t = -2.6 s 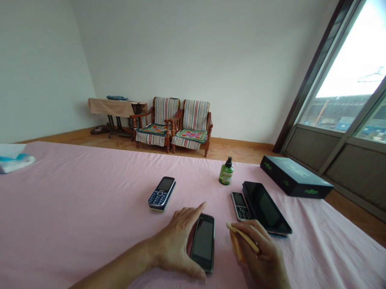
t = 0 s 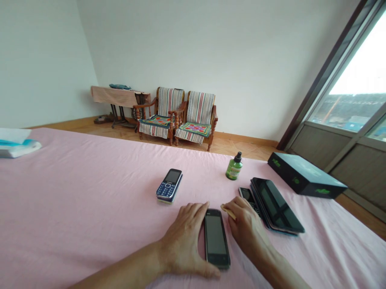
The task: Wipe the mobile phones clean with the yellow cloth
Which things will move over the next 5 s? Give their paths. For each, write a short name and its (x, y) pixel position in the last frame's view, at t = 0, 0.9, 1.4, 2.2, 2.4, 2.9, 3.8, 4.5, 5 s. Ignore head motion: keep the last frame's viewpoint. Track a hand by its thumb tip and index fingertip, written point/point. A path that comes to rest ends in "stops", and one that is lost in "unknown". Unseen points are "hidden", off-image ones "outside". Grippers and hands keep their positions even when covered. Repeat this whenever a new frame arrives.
yellow cloth: (229, 212) (230, 244) (242, 263) (221, 250) (226, 273) (215, 217) (211, 251) (232, 273) (229, 273)
left hand: (220, 280)/(212, 205) (220, 276)/(216, 213) (221, 280)/(216, 212) (218, 281)/(216, 213) outside/(218, 215) (217, 281)/(215, 219) (216, 285)/(218, 217) (214, 267)/(217, 215) outside/(223, 213)
right hand: (231, 214)/(220, 216) (239, 246)/(225, 254) (241, 260)/(227, 271) (217, 250)/(208, 262) (220, 271)/(211, 279) (218, 217)/(208, 221) (221, 256)/(212, 265) (235, 277)/(219, 282) (227, 273)/(218, 283)

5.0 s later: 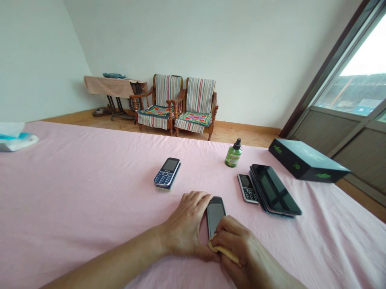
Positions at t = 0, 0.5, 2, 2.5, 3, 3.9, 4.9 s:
yellow cloth: (224, 252) (239, 248) (240, 241) (239, 245) (239, 245) (241, 244) (242, 236)
left hand: (223, 268)/(220, 199) (219, 261)/(220, 200) stops
right hand: (223, 253)/(213, 261) (237, 248)/(231, 263) (238, 240)/(229, 247) (236, 245)/(226, 257) (239, 249)/(226, 252) (244, 250)/(231, 255) (242, 239)/(233, 243)

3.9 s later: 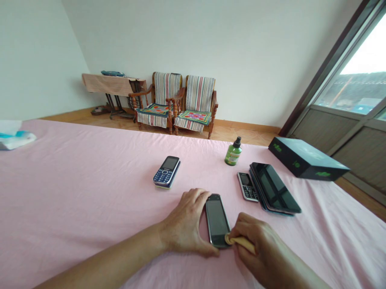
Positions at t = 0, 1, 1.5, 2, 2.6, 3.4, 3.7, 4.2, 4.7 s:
yellow cloth: (240, 242) (241, 234) (232, 235) (219, 210) (230, 236) (221, 205) (220, 220) (219, 225) (239, 253)
left hand: (219, 258)/(217, 197) (219, 257)/(217, 197) (217, 261)/(218, 197) (215, 262)/(215, 191) (217, 263)/(215, 188) (220, 266)/(215, 205) (220, 266)/(214, 206) (219, 266)/(214, 205) (219, 266)/(215, 201)
right hand: (244, 247)/(231, 252) (241, 236)/(232, 241) (229, 240)/(218, 246) (219, 208)/(210, 214) (223, 233)/(214, 239) (219, 203)/(210, 206) (216, 216)/(207, 220) (216, 223)/(206, 229) (228, 248)/(221, 254)

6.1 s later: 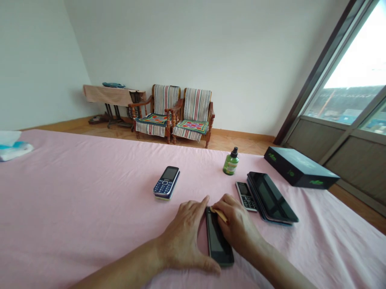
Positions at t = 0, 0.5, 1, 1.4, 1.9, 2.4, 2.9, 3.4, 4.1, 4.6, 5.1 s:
black touchscreen phone: (219, 237) (218, 241) (218, 236) (217, 237) (217, 236) (218, 236) (218, 235) (217, 235) (213, 241) stops
yellow cloth: (220, 214) (214, 221) (221, 216) (215, 218) (214, 217) (223, 215) (234, 235) (244, 235) (237, 237) (238, 268) (233, 221)
left hand: (223, 277)/(211, 198) (225, 279)/(213, 206) (227, 279)/(213, 211) (229, 278)/(211, 219) (227, 277)/(211, 219) (223, 276)/(211, 215) (222, 273)/(212, 214) (221, 275)/(212, 214) (209, 288)/(213, 216) (210, 286)/(215, 214) (211, 285)/(215, 214)
right hand: (221, 214)/(212, 215) (212, 216)/(203, 218) (221, 216)/(215, 221) (212, 217)/(205, 218) (215, 216)/(208, 220) (222, 215)/(214, 219) (233, 234)/(223, 238) (240, 237)/(231, 240) (232, 236)/(226, 245) (239, 271)/outside (231, 218)/(222, 220)

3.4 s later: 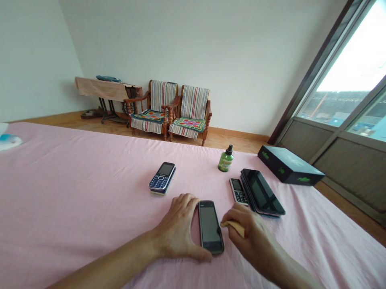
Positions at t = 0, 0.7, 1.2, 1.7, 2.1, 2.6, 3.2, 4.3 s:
yellow cloth: (235, 227) (228, 228) (227, 255) (225, 214) (227, 221) (228, 239) (228, 258) (214, 255)
left hand: (212, 263)/(206, 208) (200, 274)/(207, 210) (201, 273)/(208, 208) (202, 272)/(209, 208) (203, 272)/(208, 209) (203, 273)/(209, 209) (202, 273)/(208, 208) (205, 275)/(208, 210)
right hand: (231, 229)/(222, 232) (223, 228)/(218, 236) (229, 259)/(218, 276) (223, 212)/(215, 214) (224, 219)/(217, 226) (225, 238)/(219, 249) (230, 262)/(223, 275) (209, 259)/(200, 269)

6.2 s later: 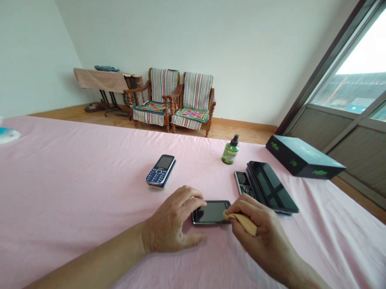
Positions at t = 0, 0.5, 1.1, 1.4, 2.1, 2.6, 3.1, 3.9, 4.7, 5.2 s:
black touchscreen phone: (212, 213) (210, 213) (208, 211) (204, 211) (200, 212) (208, 210) (208, 210) (206, 211) (217, 215) (216, 214)
yellow cloth: (242, 222) (233, 210) (229, 209) (212, 209) (206, 207) (228, 205) (225, 200) (216, 207) (220, 196) (216, 211)
left hand: (207, 237)/(209, 212) (204, 225)/(209, 225) (199, 224)/(206, 224) (200, 225)/(204, 228) (199, 225)/(203, 229) (202, 223)/(205, 225) (201, 226)/(205, 228) (204, 227)/(208, 229) (208, 238)/(219, 237) (213, 248)/(224, 244)
right hand: (235, 221)/(228, 225) (231, 208)/(223, 211) (230, 209)/(220, 208) (212, 208)/(204, 213) (204, 206)/(199, 216) (228, 205)/(218, 208) (220, 197)/(213, 199) (219, 205)/(210, 211) (221, 193)/(211, 196) (217, 210)/(215, 221)

